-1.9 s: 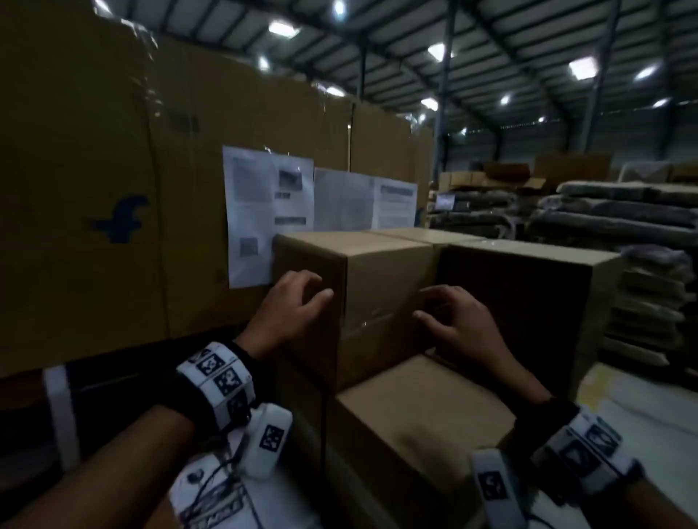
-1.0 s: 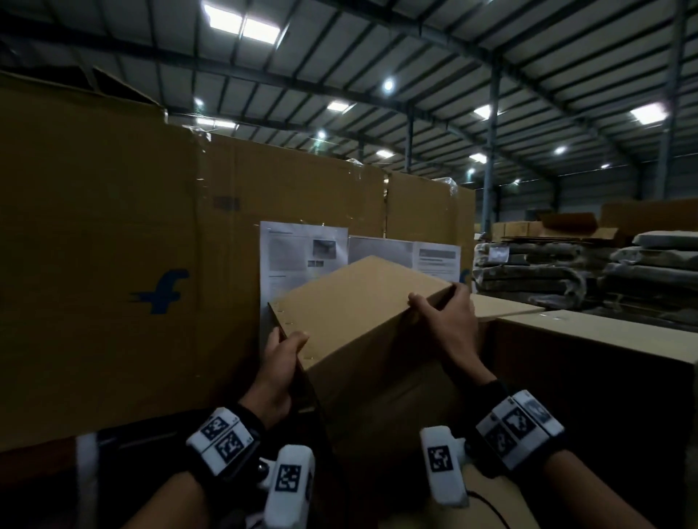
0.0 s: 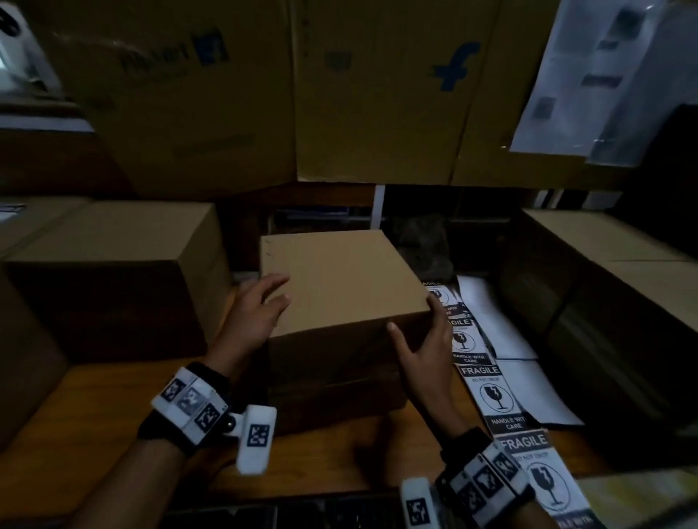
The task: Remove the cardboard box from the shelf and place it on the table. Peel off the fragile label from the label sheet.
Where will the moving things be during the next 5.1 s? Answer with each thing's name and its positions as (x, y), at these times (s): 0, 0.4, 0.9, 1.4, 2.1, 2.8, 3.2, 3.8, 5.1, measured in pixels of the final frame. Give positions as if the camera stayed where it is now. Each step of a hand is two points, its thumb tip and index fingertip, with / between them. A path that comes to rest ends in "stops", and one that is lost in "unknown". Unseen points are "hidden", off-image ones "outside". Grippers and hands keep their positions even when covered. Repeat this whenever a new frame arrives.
brown cardboard box: (340, 316) (323, 305) (319, 310) stops
strip of fragile labels: (496, 398) (496, 398) (490, 380) (494, 378) (484, 381) (468, 337) (472, 331) (469, 340) (469, 342)
left hand: (286, 295)/(291, 277) (406, 300)/(403, 274) (441, 301)/(420, 292) (480, 407)/(483, 416) (505, 513)/(509, 518) (445, 432)/(446, 430) (459, 430)/(448, 429) (457, 431)/(464, 430) (456, 432)/(463, 432)
right hand: (391, 323)/(430, 294) (413, 342)/(454, 310) (487, 391)/(488, 384) (483, 382)/(475, 373) (503, 452)/(485, 425) (463, 398)/(458, 366) (472, 393)/(463, 367) (466, 428)/(458, 426) (462, 428)/(458, 432)

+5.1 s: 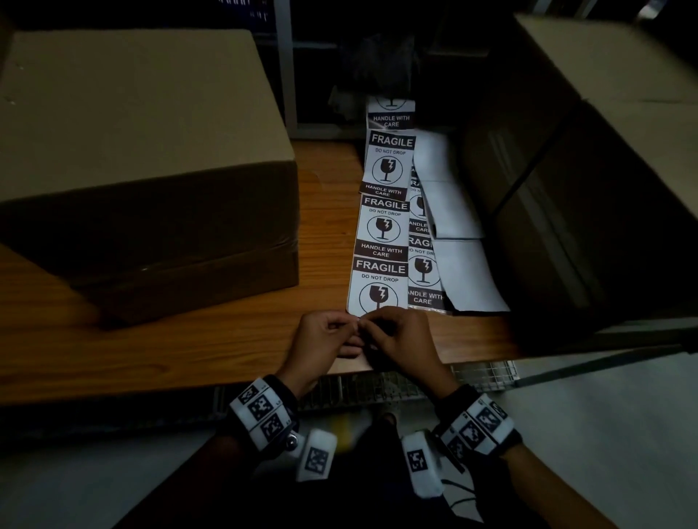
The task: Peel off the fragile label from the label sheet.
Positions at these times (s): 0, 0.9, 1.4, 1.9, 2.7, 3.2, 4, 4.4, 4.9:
strip of fragile labels: (385, 220) (384, 222) (386, 220) (386, 215) (376, 216) (380, 216) (372, 226) (378, 210) (380, 220)
left hand: (355, 323)/(363, 324) (356, 322)/(364, 324) (353, 321)/(358, 321) (349, 319)/(354, 318) (342, 318)/(348, 316) (336, 307)/(349, 302) (342, 326)/(350, 326) (335, 301)/(342, 296) (350, 325)/(348, 324)
right hand: (362, 320)/(357, 324) (366, 318)/(365, 325) (370, 316)/(374, 319) (363, 311)/(360, 319) (364, 305)/(367, 327) (362, 314)/(363, 316) (357, 318)/(365, 336) (365, 324)/(357, 314) (361, 316)/(357, 309)

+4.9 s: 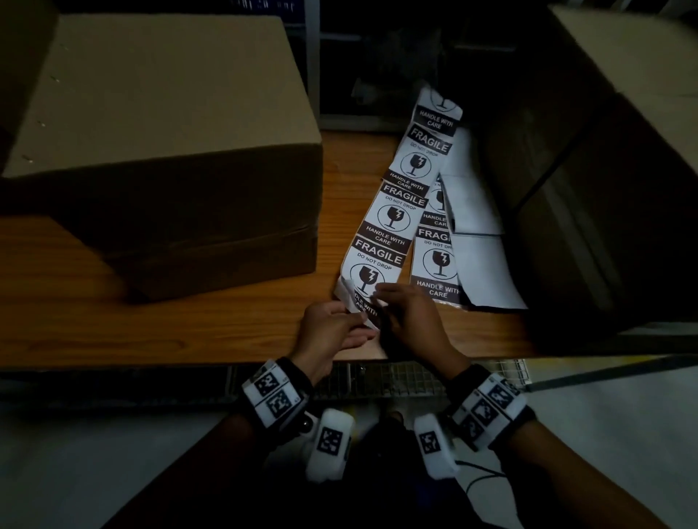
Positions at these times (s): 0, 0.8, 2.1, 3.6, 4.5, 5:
strip of fragile labels: (399, 210) (410, 201) (399, 212) (406, 212) (408, 224) (407, 223)
left hand: (365, 314)/(363, 313) (357, 314)/(365, 319) (362, 318)/(367, 323) (362, 325)/(363, 329) (358, 328)/(366, 334) (358, 332)/(360, 343)
right hand: (376, 306)/(371, 298) (375, 315)/(367, 312) (372, 310)/(372, 317) (373, 303)/(370, 307) (366, 318)/(369, 326) (371, 319)/(368, 324)

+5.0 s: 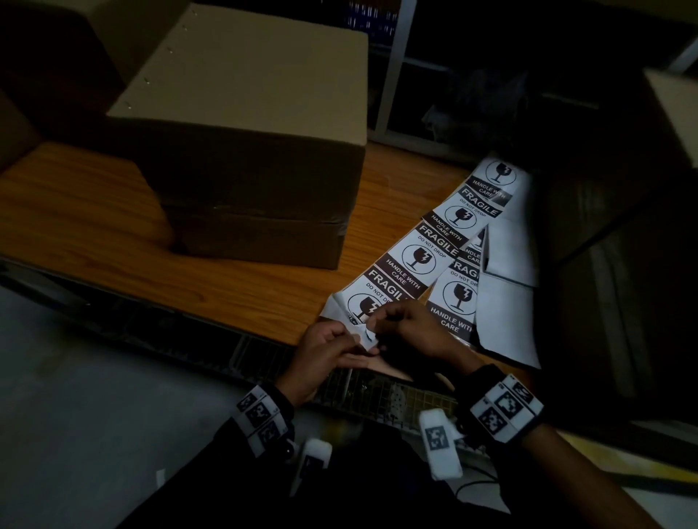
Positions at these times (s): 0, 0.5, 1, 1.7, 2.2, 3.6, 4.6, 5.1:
left hand: (358, 336)/(357, 347) (357, 326)/(361, 333) (354, 326)/(364, 335) (349, 331)/(353, 341) (344, 321)/(351, 329) (346, 331)/(352, 332) (355, 327)/(360, 331) (353, 326)/(360, 328)
right hand: (374, 327)/(369, 330) (391, 333)/(403, 332) (392, 377)/(389, 363) (355, 325)/(355, 324) (358, 321)/(359, 332) (348, 311)/(350, 326) (356, 291)/(361, 319) (355, 286)/(366, 314)

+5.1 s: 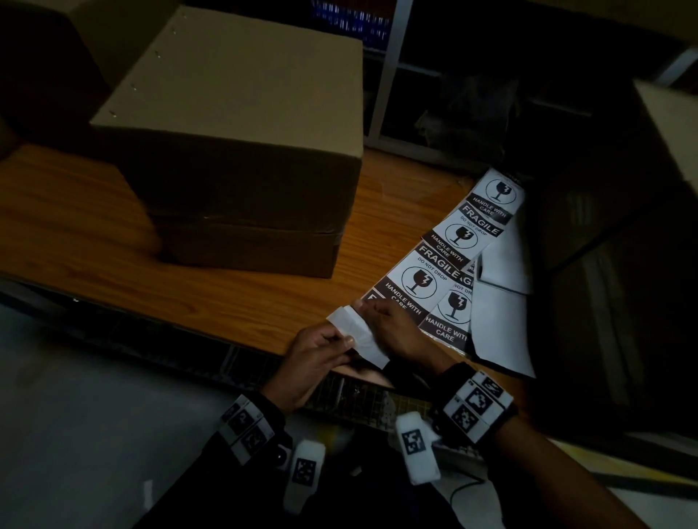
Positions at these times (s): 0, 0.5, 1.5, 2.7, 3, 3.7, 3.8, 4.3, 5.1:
strip of fragile labels: (434, 265) (438, 255) (434, 248) (429, 252) (427, 251) (429, 257) (424, 263) (418, 268) (415, 270)
left hand: (351, 339)/(358, 341) (344, 302)/(357, 311) (346, 287)/(356, 288) (345, 280)/(362, 280) (344, 278)/(356, 276) (327, 322)/(336, 328) (325, 326)/(332, 336) (329, 331)/(339, 336) (329, 333)/(340, 327)
right hand: (353, 298)/(364, 327) (372, 283)/(370, 309) (368, 274)/(371, 311) (373, 279)/(361, 294) (373, 280)/(358, 288) (345, 308)/(343, 312) (346, 319)/(342, 325) (339, 328)/(361, 352) (345, 315)/(351, 337)

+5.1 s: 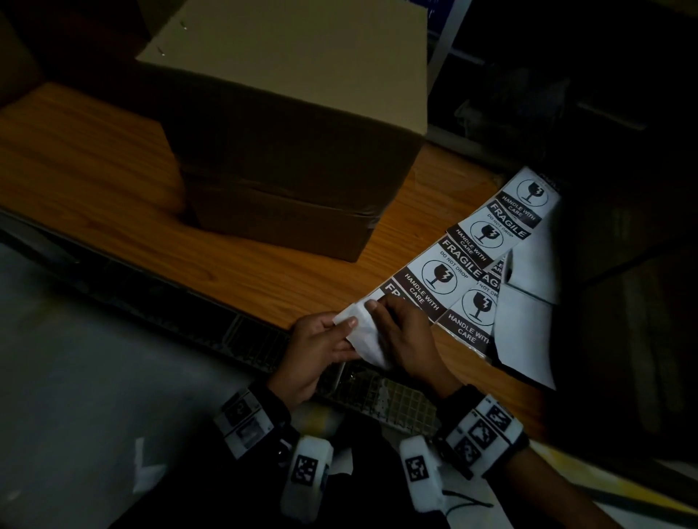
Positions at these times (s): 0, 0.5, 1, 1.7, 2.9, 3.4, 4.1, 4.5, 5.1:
strip of fragile labels: (452, 265) (452, 264) (450, 262) (462, 259) (454, 264) (459, 265) (465, 263) (457, 264) (453, 248)
left hand: (353, 319)/(364, 314) (351, 318)/(360, 313) (346, 314)/(355, 303) (371, 322)/(375, 302) (373, 318)/(380, 305) (373, 321)/(383, 311) (370, 324)/(378, 306) (369, 311)/(372, 302) (395, 300)/(401, 287)
right hand: (371, 302)/(374, 325) (378, 297)/(382, 323) (386, 288)/(384, 317) (391, 278)/(377, 306) (373, 295)/(372, 306) (378, 295)/(376, 307) (441, 262)/(400, 299) (382, 301)/(377, 306) (408, 294)/(406, 319)

